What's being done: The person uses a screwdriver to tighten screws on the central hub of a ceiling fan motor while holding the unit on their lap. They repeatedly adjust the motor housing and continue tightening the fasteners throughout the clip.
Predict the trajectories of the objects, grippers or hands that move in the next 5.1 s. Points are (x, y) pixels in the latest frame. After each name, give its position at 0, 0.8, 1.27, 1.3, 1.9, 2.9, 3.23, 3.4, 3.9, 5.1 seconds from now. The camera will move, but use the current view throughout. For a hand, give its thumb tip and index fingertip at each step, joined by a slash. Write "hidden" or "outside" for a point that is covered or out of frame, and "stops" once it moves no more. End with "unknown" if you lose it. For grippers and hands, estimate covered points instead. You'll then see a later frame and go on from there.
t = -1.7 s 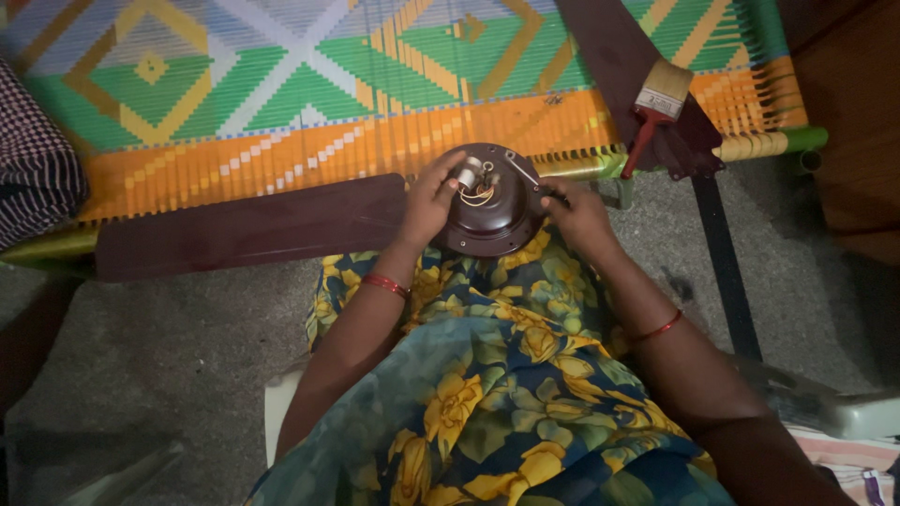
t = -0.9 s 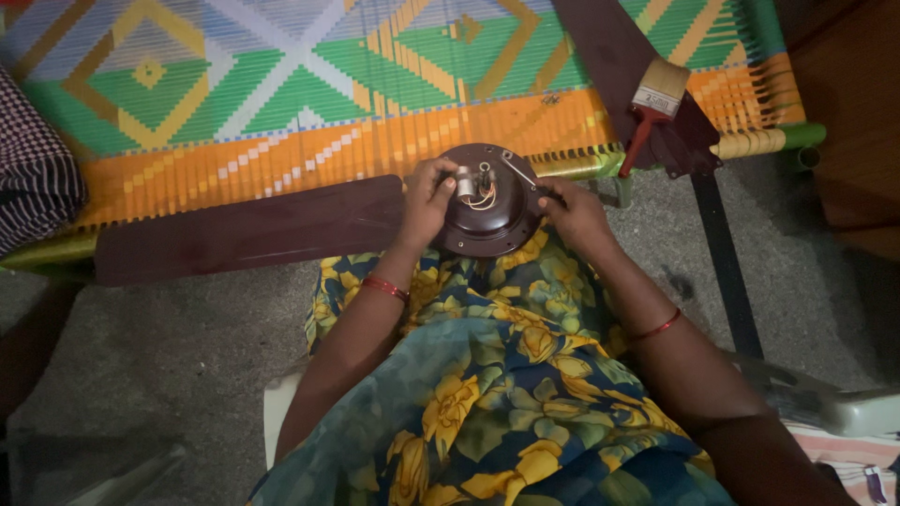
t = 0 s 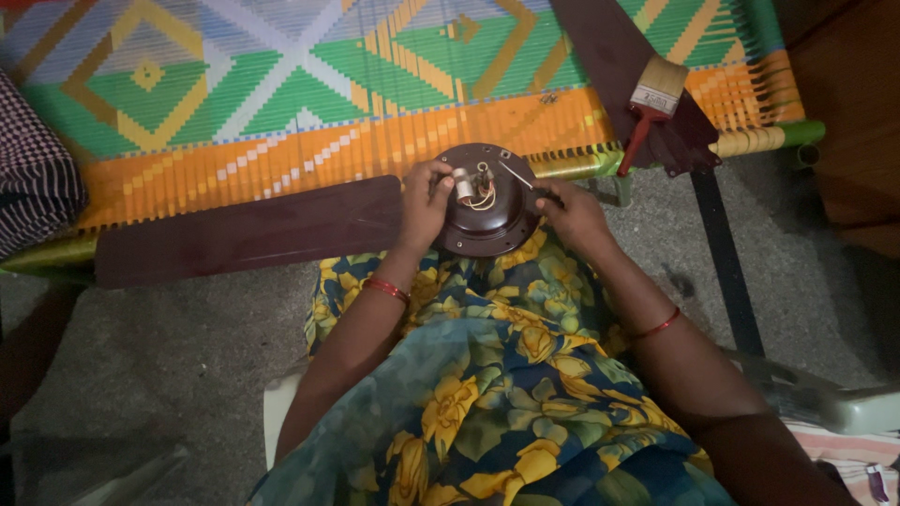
black-handled screwdriver: (533, 187) (530, 187) (531, 187) (531, 187) (528, 189) (534, 183) (532, 203) (530, 221) (527, 225) (514, 221)
left hand: (451, 179)/(448, 171) (458, 190)/(456, 151) (452, 179)/(452, 153) (453, 178)/(454, 154) (461, 172)/(462, 160) (459, 191)/(448, 182) (465, 202)/(459, 182) (464, 199)/(461, 181) (466, 203)/(455, 181) (466, 203)/(450, 152)
right hand: (539, 202)/(539, 184) (537, 203)/(537, 181) (536, 204)/(535, 183) (536, 204)/(535, 183) (533, 206)/(532, 185) (537, 198)/(538, 182) (534, 215)/(538, 204) (532, 228)/(536, 219) (528, 234)/(532, 217) (523, 234)/(519, 219)

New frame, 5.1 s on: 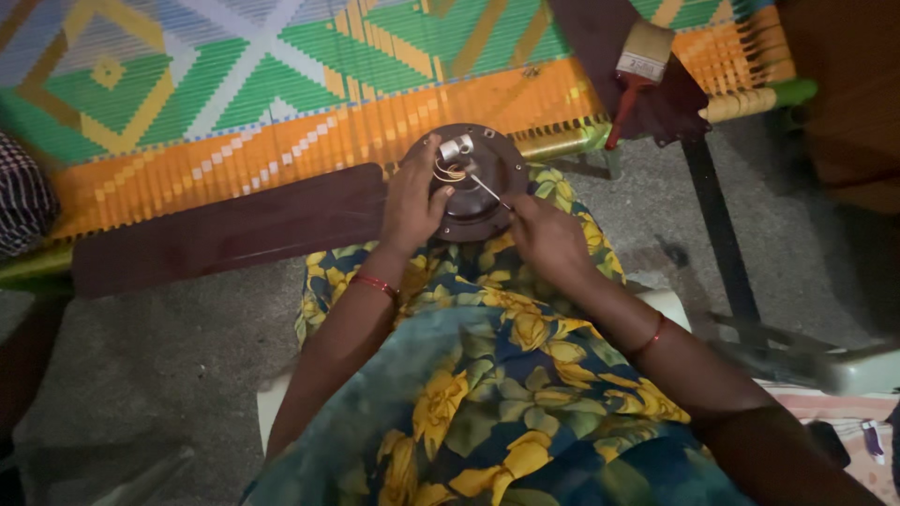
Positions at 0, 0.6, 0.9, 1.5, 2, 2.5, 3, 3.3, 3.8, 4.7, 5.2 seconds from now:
left hand: (452, 186)/(432, 134) (451, 187)/(434, 135) (452, 188)/(436, 135) (453, 189)/(437, 137) (455, 191)/(440, 139) (454, 191)/(443, 144) (455, 191)/(445, 145) (453, 193)/(443, 146) (453, 192)/(443, 145) (468, 152)/(480, 147) (467, 150)/(475, 157)

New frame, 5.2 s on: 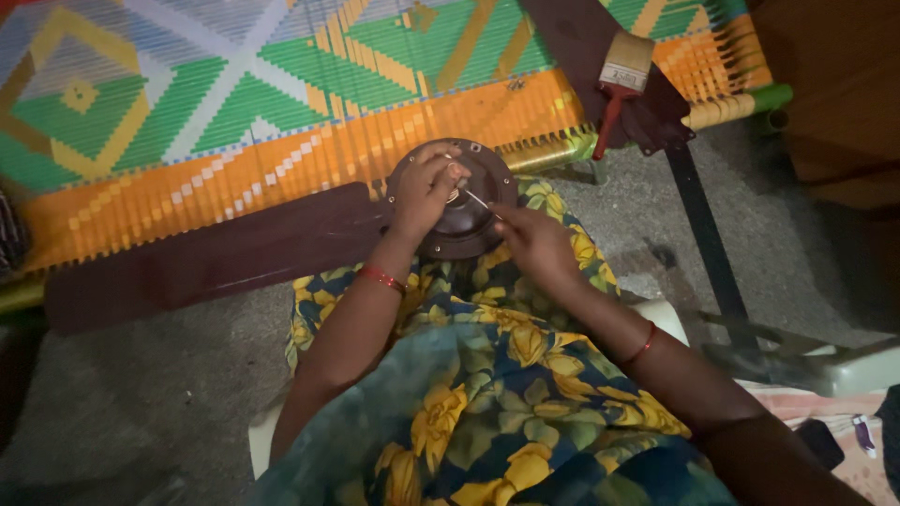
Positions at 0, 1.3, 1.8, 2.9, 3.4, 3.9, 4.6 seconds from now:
left hand: (456, 166)/(464, 172) (452, 173)/(441, 145) stops
right hand: (498, 228)/(494, 204) (503, 238)/(504, 217) (496, 241)/(498, 222) (509, 247)/(490, 210) (495, 237)/(489, 210) (496, 221)/(486, 220) (492, 225)/(492, 217)

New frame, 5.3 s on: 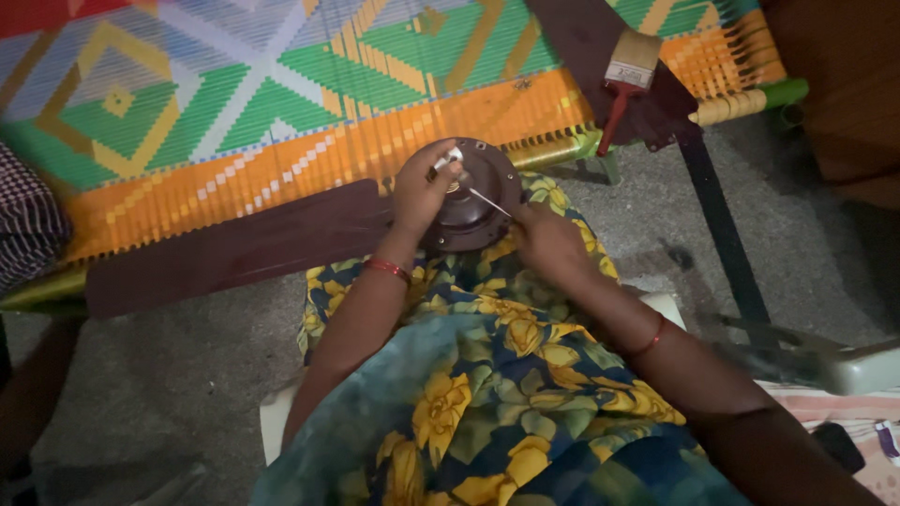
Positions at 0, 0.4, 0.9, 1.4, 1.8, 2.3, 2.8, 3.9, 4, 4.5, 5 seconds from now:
black-handled screwdriver: (510, 216) (494, 213) (494, 211) (493, 210) (494, 211) (492, 210) (504, 221) (526, 195) (523, 197) (518, 208) (516, 211)
left hand: (458, 164)/(452, 142) (461, 162)/(456, 142) (462, 161)/(457, 142) (462, 162)/(456, 141) (462, 161)/(457, 142) (463, 163)/(457, 141) (465, 166)/(457, 143) (429, 189)/(423, 192) (431, 191)/(425, 191) (431, 192)/(429, 195) (424, 190)/(427, 185)
right hand: (514, 228)/(509, 211) (507, 235)/(498, 206) (511, 238)/(496, 205) (510, 238)/(495, 204) (508, 237)/(495, 202) (513, 242)/(495, 204) (501, 225)/(494, 204) (533, 209)/(524, 188) (528, 213)/(522, 193) (525, 223)/(517, 200) (522, 222)/(515, 204)

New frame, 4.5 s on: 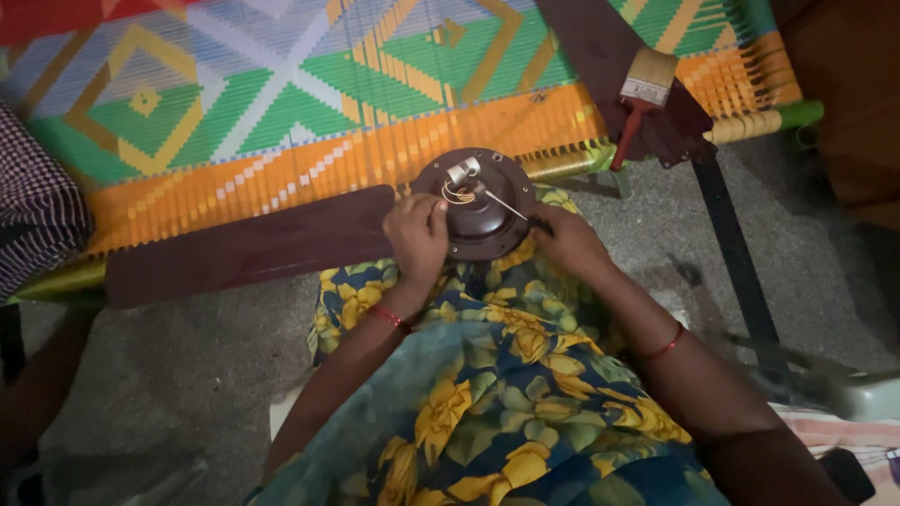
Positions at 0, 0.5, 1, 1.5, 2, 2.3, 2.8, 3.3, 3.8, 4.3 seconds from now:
black-handled screwdriver: (527, 219) (525, 222) (509, 230) (511, 226) (502, 233) (542, 203) (536, 213) (530, 226) (536, 210) (536, 209)
left hand: (442, 201)/(440, 204) (435, 199)/(438, 194) (441, 202)/(441, 194) (451, 208)/(451, 200) (459, 212)/(461, 204) (454, 211)/(456, 202) (451, 210)/(453, 200) (453, 211)/(450, 193) (457, 214)/(452, 189) (475, 225)/(446, 180)
right hand: (534, 234)/(526, 211) (531, 233)/(524, 215) (512, 241)/(511, 221) (516, 239)/(510, 218) (504, 247)/(500, 226) (548, 217)/(544, 197) (536, 224)/(533, 206) (531, 237)/(527, 217) (539, 222)/(533, 202) (539, 221)/(535, 198)

